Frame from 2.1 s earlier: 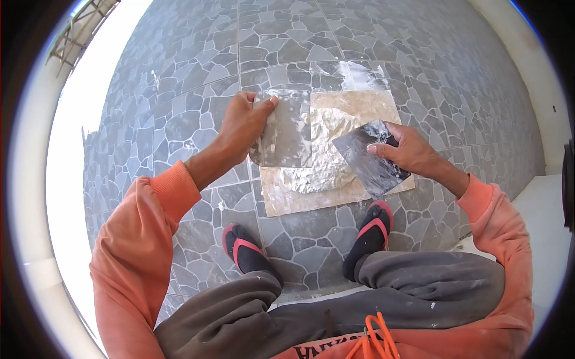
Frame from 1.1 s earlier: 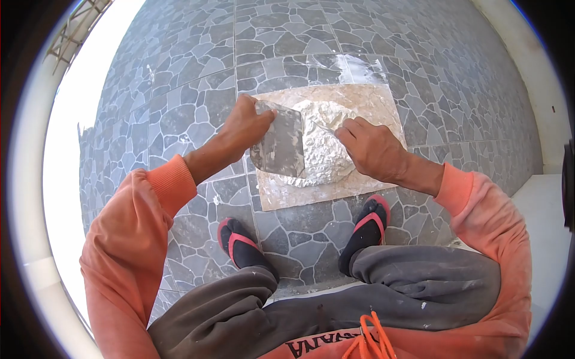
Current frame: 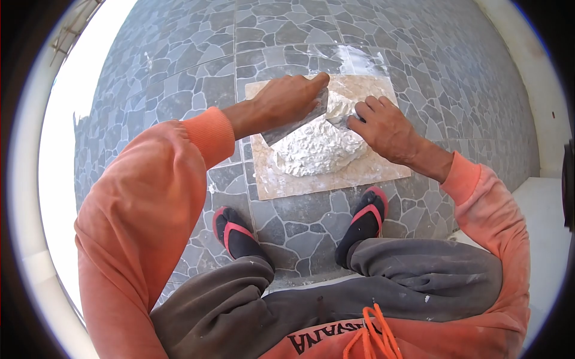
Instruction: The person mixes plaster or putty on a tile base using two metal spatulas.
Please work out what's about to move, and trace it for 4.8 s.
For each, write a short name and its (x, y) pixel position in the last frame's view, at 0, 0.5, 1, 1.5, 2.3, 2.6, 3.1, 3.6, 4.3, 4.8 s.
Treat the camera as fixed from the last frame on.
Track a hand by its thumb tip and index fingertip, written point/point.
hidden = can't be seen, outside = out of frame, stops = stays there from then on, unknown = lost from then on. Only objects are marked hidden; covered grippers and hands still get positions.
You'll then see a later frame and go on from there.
large grey metal spatula: (296, 122) (251, 123) (223, 164) (272, 153) (329, 138) (325, 137) (299, 88) (331, 114) (332, 107) (332, 103)
small dark metal spatula: (341, 121) (374, 123) (395, 163) (364, 162) (345, 142) (342, 140) (349, 184) (333, 170) (346, 138) (335, 186)
left hand: (314, 103)/(320, 83) (262, 100)/(261, 87) (223, 135)/(218, 123) (269, 140)/(265, 136) (330, 124)/(321, 123) (321, 117)/(313, 115) (295, 92)/(293, 78) (327, 117)/(324, 108) (348, 119)/(346, 113) (331, 104)/(329, 96)
right hand: (363, 129)/(358, 125) (381, 122)/(377, 113) (401, 157)/(397, 153) (370, 156)/(368, 150) (349, 136)/(351, 139) (345, 133)/(345, 136) (357, 185)/(357, 182) (342, 169)/(340, 161) (352, 134)/(348, 129) (344, 188)/(342, 187)

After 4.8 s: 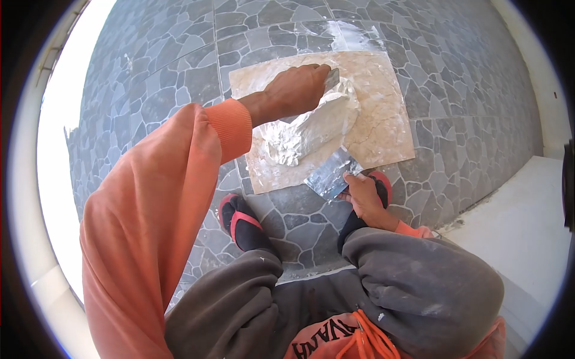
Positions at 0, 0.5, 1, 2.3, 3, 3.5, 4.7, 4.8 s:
large grey metal spatula: (323, 85) (304, 86) (298, 93) (294, 88) (299, 98) (327, 107) (302, 87) (298, 84)
small dark metal spatula: (333, 174) (299, 178) (297, 188) (280, 157) (294, 141) (305, 134) (367, 118) (368, 119)
left hand: (322, 86)/(318, 77) (306, 82)/(300, 77) (302, 87)/(298, 79) (294, 86)/(294, 72) (301, 91)/(303, 84) (322, 109)/(323, 102) (308, 68)/(301, 60) (302, 63)/(293, 55)
right hand: (344, 175)/(342, 174) (310, 183)/(307, 183) (308, 194)/(309, 195) (293, 157)/(290, 154) (308, 139)/(305, 135) (321, 128)/(316, 125) (377, 109)/(377, 111) (376, 112)/(373, 112)

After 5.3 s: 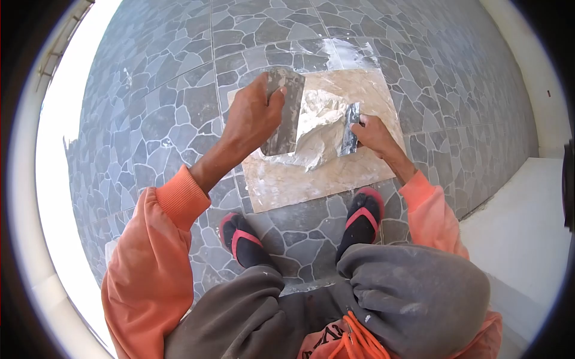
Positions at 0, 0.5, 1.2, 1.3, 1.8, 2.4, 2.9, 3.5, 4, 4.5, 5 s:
large grey metal spatula: (284, 112) (320, 115) (188, 161) (185, 179) (177, 195) (181, 200) (187, 207) (199, 203) (204, 179) (202, 170) (206, 169)
small dark metal spatula: (350, 129) (337, 120) (246, 96) (232, 113) (246, 156) (279, 148) (290, 103) (273, 83) (276, 102) (296, 102) (297, 80)
left hand: (281, 90)/(271, 94) (322, 102)/(313, 99) (161, 167)/(169, 157) (156, 188)/(163, 179) (153, 209)/(161, 197) (156, 213)/(162, 197) (161, 218)/(165, 202) (173, 210)/(176, 192) (177, 186)/(183, 170) (177, 174)/(182, 158) (178, 175)/(185, 162)
right hand: (351, 125)/(347, 126) (342, 117)/(337, 119) (247, 81)/(239, 87) (229, 99)/(221, 108) (240, 144)/(239, 147) (287, 130)/(289, 130) (311, 85)/(293, 89) (271, 70)/(265, 73) (289, 90)/(281, 95) (318, 91)/(300, 91) (298, 71)/(294, 72)

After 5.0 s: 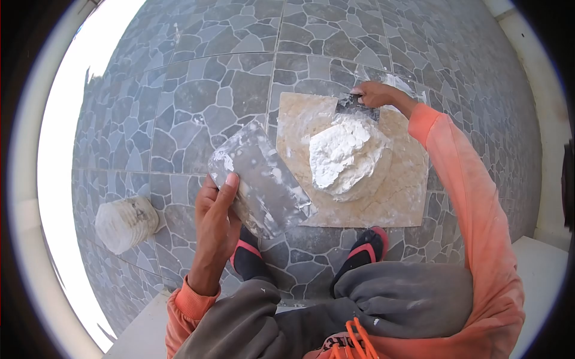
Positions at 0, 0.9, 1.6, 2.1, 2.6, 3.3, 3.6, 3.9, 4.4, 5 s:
large grey metal spatula: (261, 180) (270, 170) (262, 168) (253, 175) (282, 176) (390, 178) (404, 172) (396, 171) (396, 174) (366, 158)
small dark metal spatula: (357, 109) (378, 107) (333, 108) (308, 142) (357, 157) (403, 175) (409, 168) (405, 168) (413, 178) (426, 165)
left hand: (229, 176)/(237, 162) (241, 165)/(247, 148) (232, 164)/(238, 150) (223, 170)/(230, 156) (272, 158)/(273, 149) (403, 158)/(390, 143) (417, 160)/(406, 144) (408, 153)/(396, 140) (407, 157)/(395, 144) (374, 145)/(366, 131)
right hand: (361, 101)/(356, 100) (392, 102)/(384, 92) (338, 98)/(333, 94) (323, 128)/(309, 133) (384, 161)/(372, 154) (415, 159)/(407, 158) (415, 159)/(408, 158) (414, 162)/(406, 160) (424, 172)/(417, 171) (440, 166)/(435, 157)

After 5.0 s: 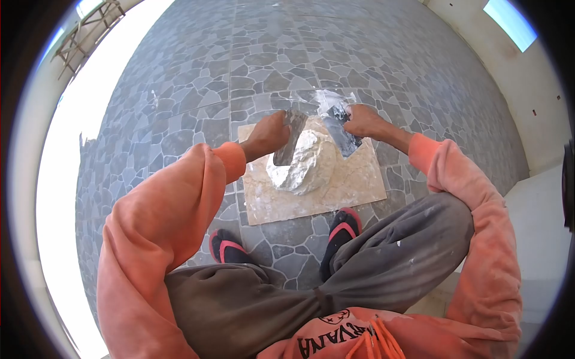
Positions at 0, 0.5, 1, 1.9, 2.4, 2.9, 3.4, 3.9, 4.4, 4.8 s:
large grey metal spatula: (288, 138) (303, 135) (293, 139) (290, 139) (285, 139) (293, 144) (295, 143) (287, 123) (284, 141) (294, 151)
small dark metal spatula: (341, 130) (326, 151) (328, 152) (322, 137) (318, 135) (316, 141) (313, 135) (321, 135) (316, 138) (313, 136)
left hand: (288, 126)/(283, 122) (299, 121)/(292, 120) (290, 128)/(286, 123) (274, 142)/(278, 138) (269, 141)/(273, 139) (275, 145)/(279, 142) (276, 146)/(279, 142) (278, 122)/(270, 117) (284, 128)/(282, 120) (299, 133)/(296, 129)
right hand: (350, 125)/(349, 123) (327, 143)/(322, 146) (335, 141)/(333, 143) (348, 137)/(333, 129) (345, 137)/(328, 126) (344, 142)/(324, 135) (338, 140)/(321, 131) (344, 140)/(335, 131) (330, 139)/(329, 135) (326, 137)/(327, 134)

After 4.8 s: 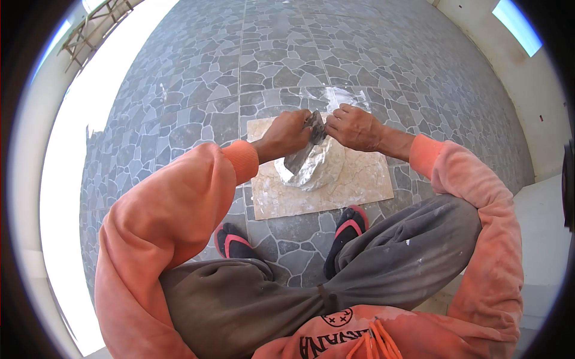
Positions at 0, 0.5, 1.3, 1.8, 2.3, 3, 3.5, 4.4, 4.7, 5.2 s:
large grey metal spatula: (304, 145) (297, 147) (287, 139) (310, 140) (296, 137) (288, 131) (304, 132) (283, 131) (296, 140) (279, 141)
small dark metal spatula: (323, 132) (321, 132) (336, 143) (331, 146) (328, 144) (319, 128) (320, 127) (324, 132) (323, 134) (326, 119)
left hand: (310, 128)/(307, 124) (304, 131)/(301, 128) (285, 122)/(276, 124) (309, 120)/(301, 118) (296, 120)/(289, 111) (270, 132)/(273, 129) (283, 134)/(286, 130) (280, 116)/(277, 104) (297, 123)/(294, 111) (282, 130)/(279, 121)
right hand: (337, 133)/(338, 130) (336, 130)/(337, 127) (345, 135)/(341, 135) (336, 136)/(332, 138) (335, 132)/(333, 135) (340, 135)/(326, 123) (345, 135)/(331, 127) (338, 134)/(334, 131) (337, 131)/(333, 127) (348, 124)/(343, 117)

